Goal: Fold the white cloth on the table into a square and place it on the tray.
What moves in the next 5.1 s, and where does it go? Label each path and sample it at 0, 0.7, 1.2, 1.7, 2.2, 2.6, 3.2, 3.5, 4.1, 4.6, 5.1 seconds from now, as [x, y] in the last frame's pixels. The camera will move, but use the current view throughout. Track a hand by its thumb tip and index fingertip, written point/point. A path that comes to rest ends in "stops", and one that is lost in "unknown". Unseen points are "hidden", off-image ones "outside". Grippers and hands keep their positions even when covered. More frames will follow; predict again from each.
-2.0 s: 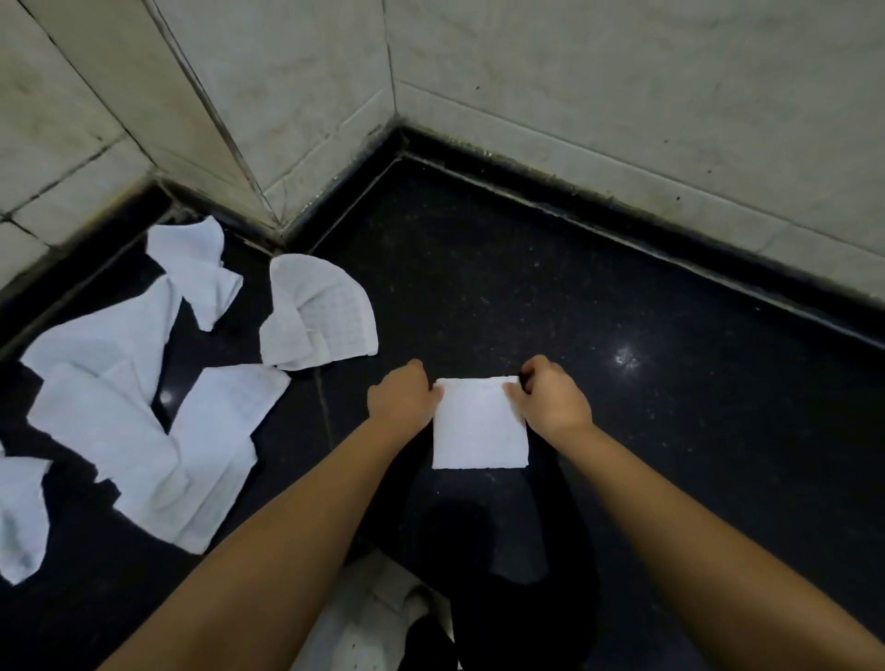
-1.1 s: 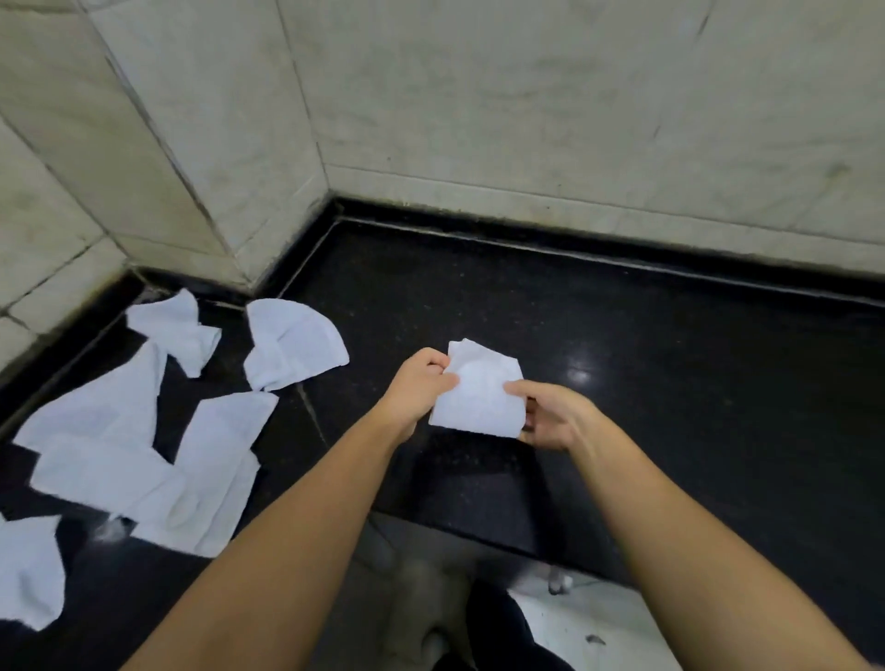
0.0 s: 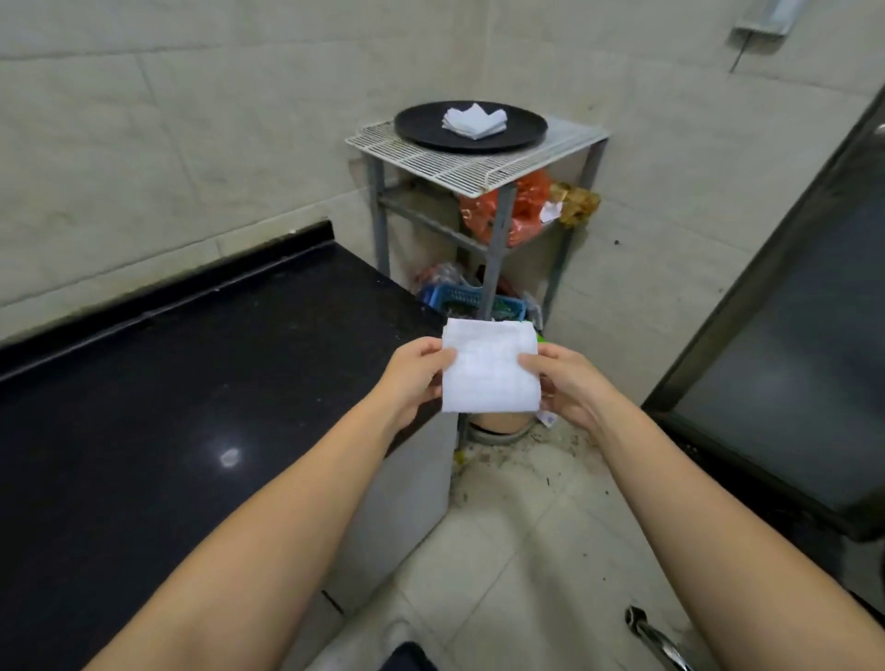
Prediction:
white cloth: [489, 367] [506, 118] [488, 90] [490, 101] [504, 95] hidden hidden hidden hidden hidden hidden
left hand: [452, 354]/[459, 353] [476, 110]/[481, 118] [452, 104]/[455, 103] [450, 118]/[453, 123] [346, 189]/[341, 200] [250, 556]/[233, 577] outside outside unknown
right hand: [520, 360]/[514, 355] [520, 110]/[515, 112] [482, 96]/[489, 108] [478, 103]/[476, 107] [373, 146]/[358, 154] [291, 455]/[264, 451] outside outside outside outside unknown

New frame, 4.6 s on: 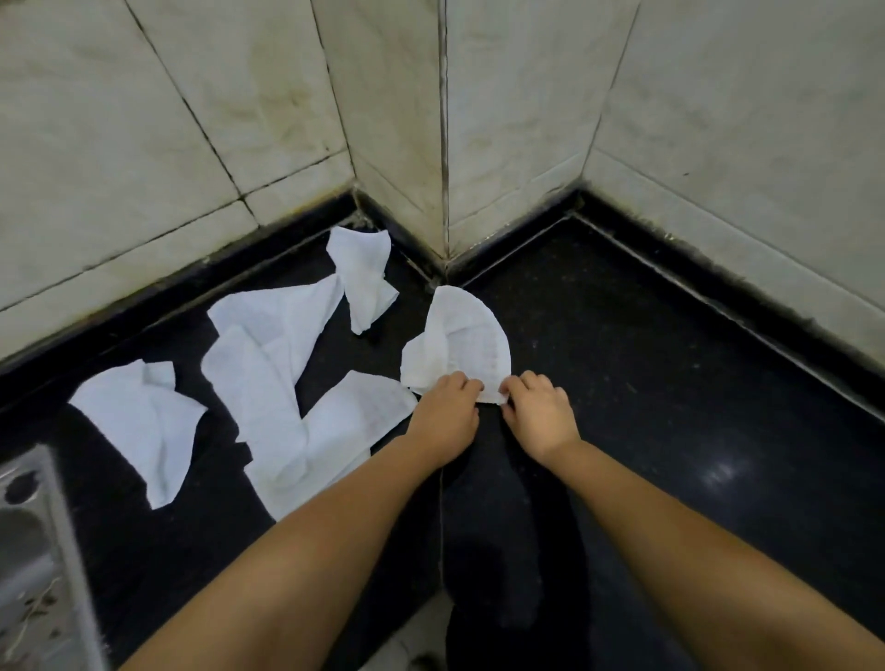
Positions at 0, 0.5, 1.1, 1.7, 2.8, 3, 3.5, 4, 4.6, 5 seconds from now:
white cloth: [458, 344] [545, 380] [653, 413] [554, 509] [563, 492] [572, 483] [685, 458] [617, 568] [613, 524] [618, 529]
left hand: [475, 399]/[480, 378] [498, 386]/[489, 389] [561, 308]/[566, 327] [468, 508]/[458, 518] [621, 465]/[643, 474] [628, 449]/[636, 450] [631, 445]/[656, 422] [577, 538]/[579, 536] [594, 462]/[589, 442] [586, 492]/[560, 465]
right hand: [505, 397]/[502, 380] [612, 348]/[607, 356] outside/[870, 357] [652, 564]/[645, 577] [645, 513]/[655, 518] [672, 480]/[678, 474] [730, 489]/[736, 500] [657, 585]/[658, 594] [667, 493]/[671, 487] [649, 537]/[673, 539]

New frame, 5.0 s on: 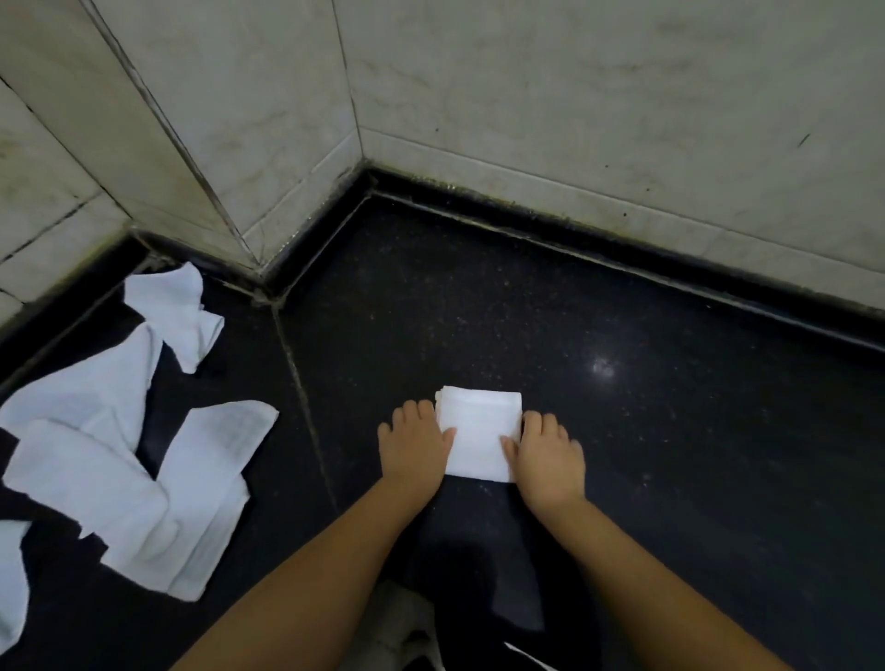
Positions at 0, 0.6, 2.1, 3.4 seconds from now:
white cloth: [480, 434] [509, 465] hidden hidden
left hand: [450, 419]/[425, 407] [477, 458]/[493, 459] unknown
right hand: [506, 429]/[526, 422] [543, 479]/[536, 474] unknown

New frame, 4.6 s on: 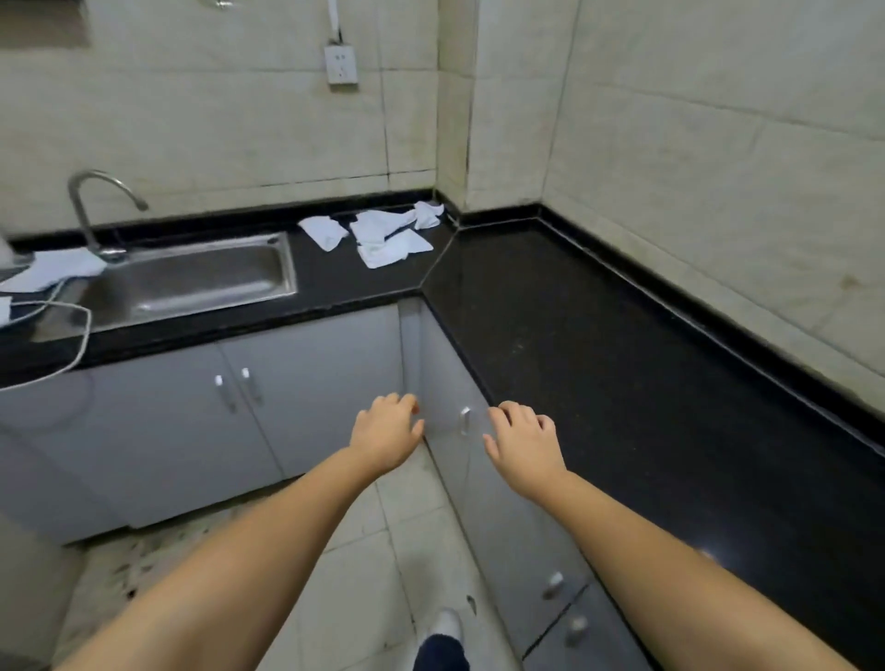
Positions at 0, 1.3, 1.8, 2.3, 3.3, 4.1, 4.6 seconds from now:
white cloth: [398, 248] [378, 202] [397, 191] [472, 186] [479, 227] [483, 225] [512, 175]
left hand: [420, 417]/[412, 408] [367, 266]/[375, 266] [393, 246]/[387, 250] [451, 183]/[452, 190] [459, 261]/[452, 267] [521, 283]/[533, 290] [526, 201]/[528, 200]
right hand: [486, 436]/[491, 415] [372, 275]/[377, 272] [434, 218]/[430, 219] [534, 182]/[528, 182] [531, 275]/[529, 276] [521, 294]/[523, 300] [553, 210]/[551, 207]

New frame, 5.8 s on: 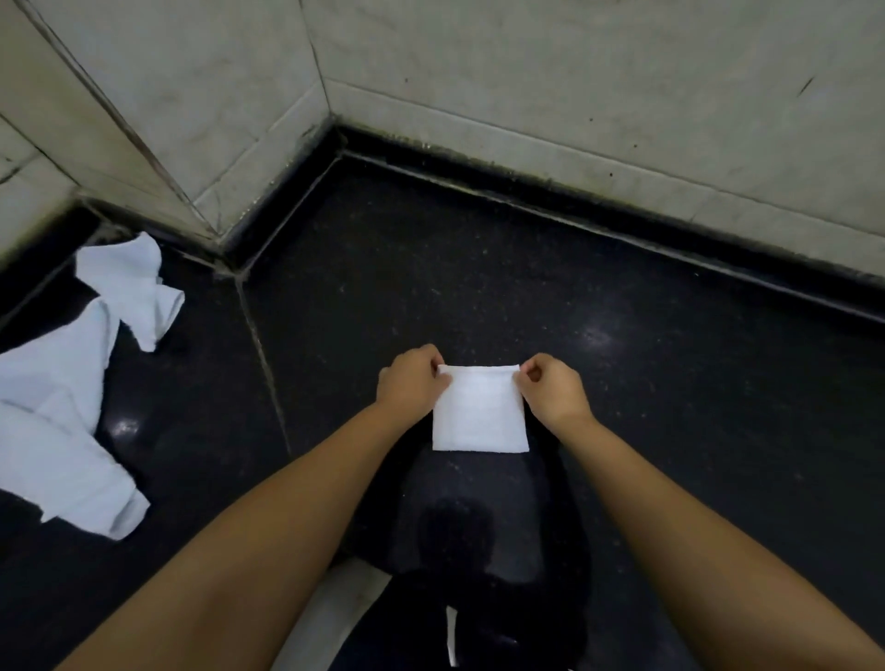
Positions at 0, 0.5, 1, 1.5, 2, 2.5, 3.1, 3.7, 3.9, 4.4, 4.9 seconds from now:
white cloth: [480, 408] [480, 408] [513, 406] [713, 613] outside hidden hidden hidden hidden hidden hidden
left hand: [445, 370]/[440, 368] [448, 391]/[422, 378] [482, 399]/[455, 381] [657, 564]/[662, 550] outside unknown
right hand: [523, 371]/[521, 376] [508, 389]/[525, 381] [543, 403]/[541, 403] [775, 626]/[769, 624] outside unknown

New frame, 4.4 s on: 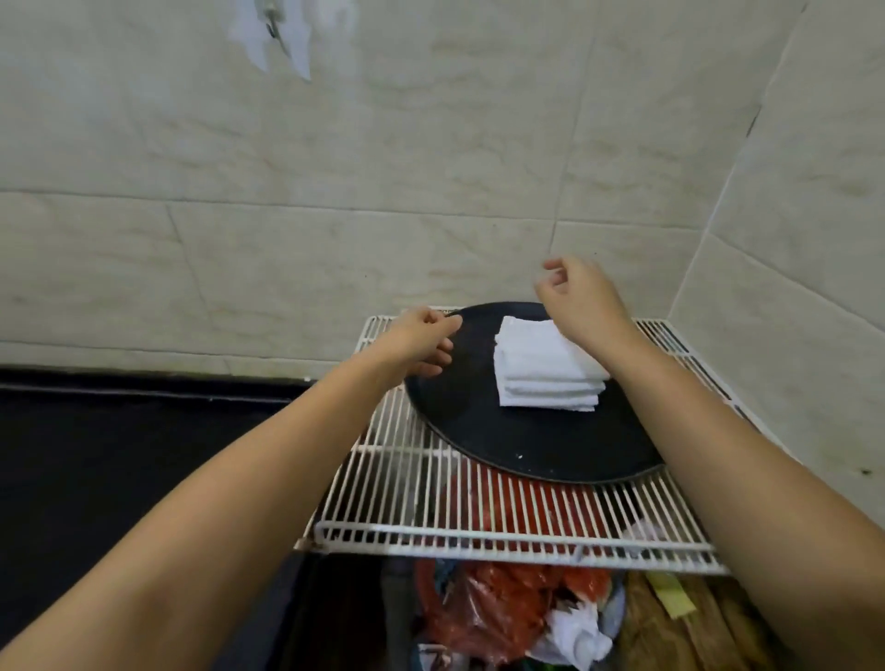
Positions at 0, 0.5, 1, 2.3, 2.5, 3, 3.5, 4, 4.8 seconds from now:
left hand: [459, 316]/[451, 330] outside outside outside outside outside outside outside outside
right hand: [541, 277]/[543, 267] outside outside outside outside outside outside outside outside

